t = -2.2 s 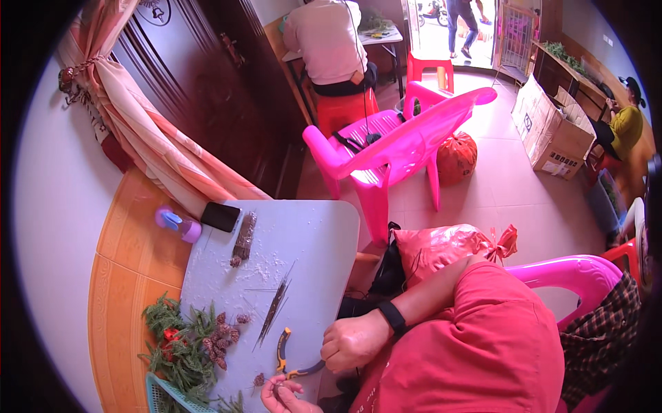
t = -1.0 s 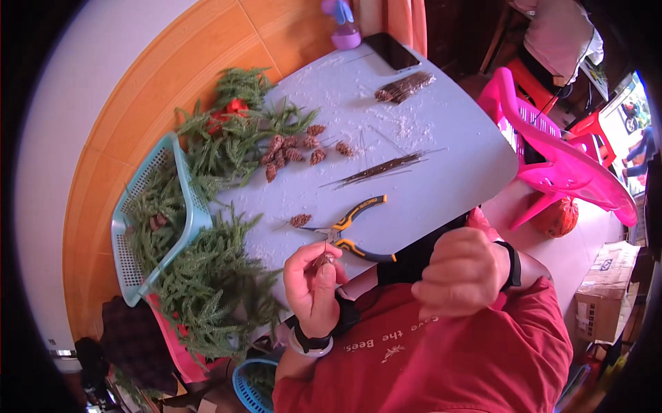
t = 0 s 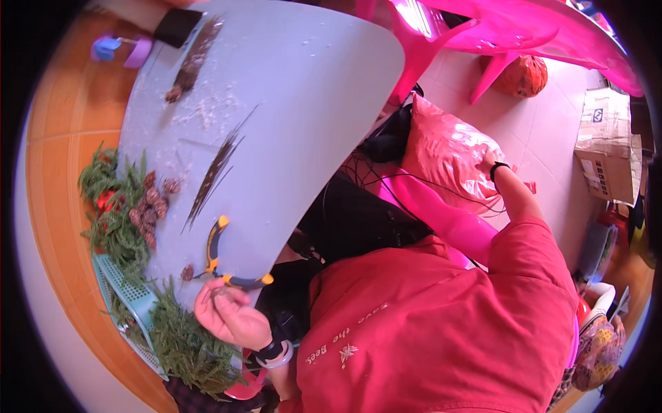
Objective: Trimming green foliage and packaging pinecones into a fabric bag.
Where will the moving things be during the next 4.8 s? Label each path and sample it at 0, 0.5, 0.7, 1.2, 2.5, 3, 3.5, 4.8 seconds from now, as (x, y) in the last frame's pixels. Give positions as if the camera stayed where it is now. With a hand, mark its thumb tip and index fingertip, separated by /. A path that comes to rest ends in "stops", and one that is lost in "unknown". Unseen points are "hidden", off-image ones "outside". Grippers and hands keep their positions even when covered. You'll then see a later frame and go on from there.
red fabric sack: (451, 153) (452, 158) (451, 155) (448, 162) (478, 126) (429, 114) (435, 115) (422, 133)
small brown pinecone: (220, 296) (216, 300) (210, 299) (201, 292) (213, 288) (208, 289) (216, 295) (206, 308)
red plastic tie ribbon: hidden (506, 189) (505, 185) (502, 182) (487, 157) hidden hidden hidden
left hand: (215, 298)/(203, 286) (201, 301)/(196, 288) (196, 300)/(191, 286) (185, 292)/(182, 280) (200, 287)/(199, 276) (200, 289)/(196, 277) (214, 295)/(210, 286) (202, 299)/(203, 298)
right hand: (478, 166)/(488, 152) (470, 192)/(486, 184) (471, 190)/(488, 187) (501, 185)/(513, 200) (493, 141)/(488, 98) (422, 111)/(416, 96) (432, 114)/(429, 103) (440, 127)/(434, 111)

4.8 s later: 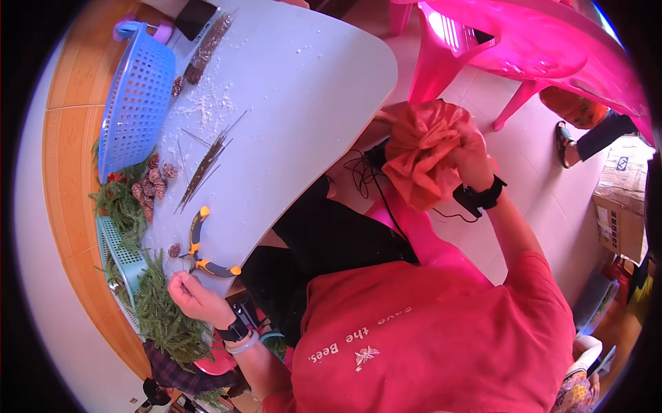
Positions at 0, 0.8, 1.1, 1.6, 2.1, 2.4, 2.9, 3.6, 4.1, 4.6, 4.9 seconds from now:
red fabric sack: (429, 153) (457, 126) (431, 146) (415, 147) (412, 149) (416, 144) (420, 147) (416, 147) (412, 151) (411, 136) (415, 142)
red plastic tie ribbon: hidden hidden hidden hidden (389, 174) (392, 167) (396, 168) (401, 168) (459, 184) (417, 174) (449, 221)
left hand: (185, 273)/(186, 272) (183, 269)/(186, 267) (190, 269)/(188, 267) (192, 263)/(186, 260) (357, 245)/(349, 229) (381, 166)/(374, 143) (368, 159)/(372, 149) (370, 166)/(375, 168) (369, 165)/(377, 167) (402, 173)/(405, 164) (434, 195)/(441, 177)
right hand: (448, 150)/(444, 132) (405, 118)/(408, 105) (363, 165)/(365, 157) (372, 188)/(367, 170) (424, 158)/(415, 147) (417, 175)/(413, 171) (423, 173)/(422, 164) (421, 202)/(418, 201) (510, 164)/(492, 164) (407, 165)/(404, 152) (418, 181)/(415, 163)

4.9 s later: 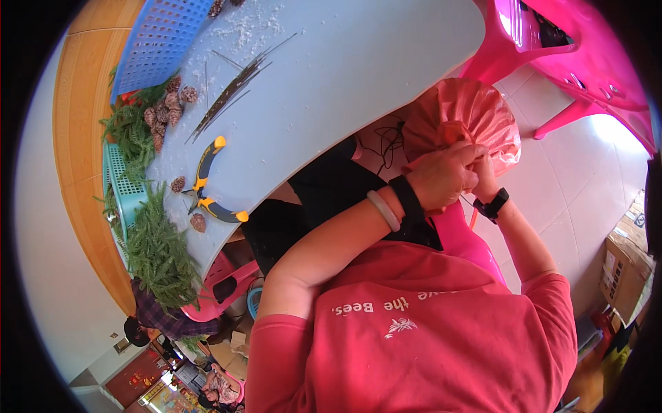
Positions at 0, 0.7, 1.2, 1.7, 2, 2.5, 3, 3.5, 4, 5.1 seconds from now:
red fabric sack: (460, 124) (491, 137) (514, 138) (499, 136) (504, 136) (496, 132) (489, 134) (489, 138) (510, 150) (509, 155)
red plastic tie ribbon: (474, 215) (501, 190) hidden hidden hidden (467, 157) (462, 159) (476, 157) (486, 163) (494, 176)
left hand: (470, 183)/(482, 166) (407, 172)/(412, 165) (400, 180)/(404, 179) (473, 144)/(477, 135) (487, 141)/(486, 134) (441, 114)/(452, 112) (436, 124)/(445, 122) (454, 146)/(455, 132) (469, 160)/(478, 152) (438, 144)/(445, 137)
right hand: (453, 166)/(453, 145) (522, 143)/(522, 127) (561, 139)/(556, 133) (513, 144)/(517, 135) (486, 176)/(486, 169) (501, 152)/(499, 144) (473, 141)/(470, 128) (473, 140)/(463, 136) (489, 160)/(487, 165) (489, 208)/(499, 214)

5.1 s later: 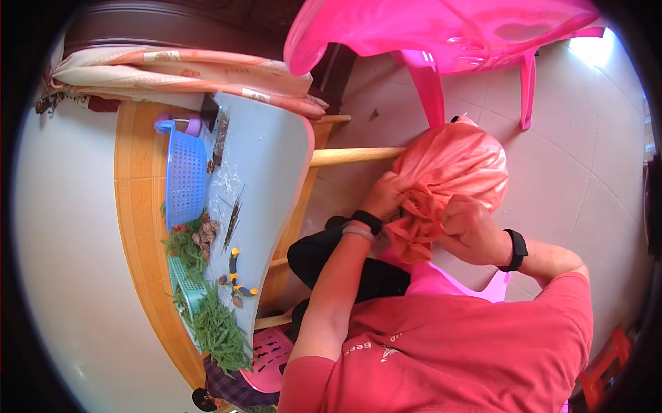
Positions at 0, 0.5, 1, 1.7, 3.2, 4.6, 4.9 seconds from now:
red fabric sack: (450, 178) (445, 178) (437, 175) (425, 200) (430, 189) (428, 205) (421, 198)
red plastic tie ribbon: (437, 206) (504, 166) (455, 153) (314, 275) (336, 224) (336, 215) (336, 215)
left hand: (409, 197)/(412, 189) (382, 202)/(386, 189) (382, 203)/(368, 183) (260, 243)/(299, 246) (298, 206)/(293, 204) (430, 260)/(438, 256) (434, 262)/(437, 261)
right hand: (445, 237)/(458, 236) (573, 163)/(566, 144) (451, 205)/(451, 204) (397, 250)/(390, 249) (431, 194)/(419, 175) (477, 212)/(474, 204) (450, 191)/(443, 177)

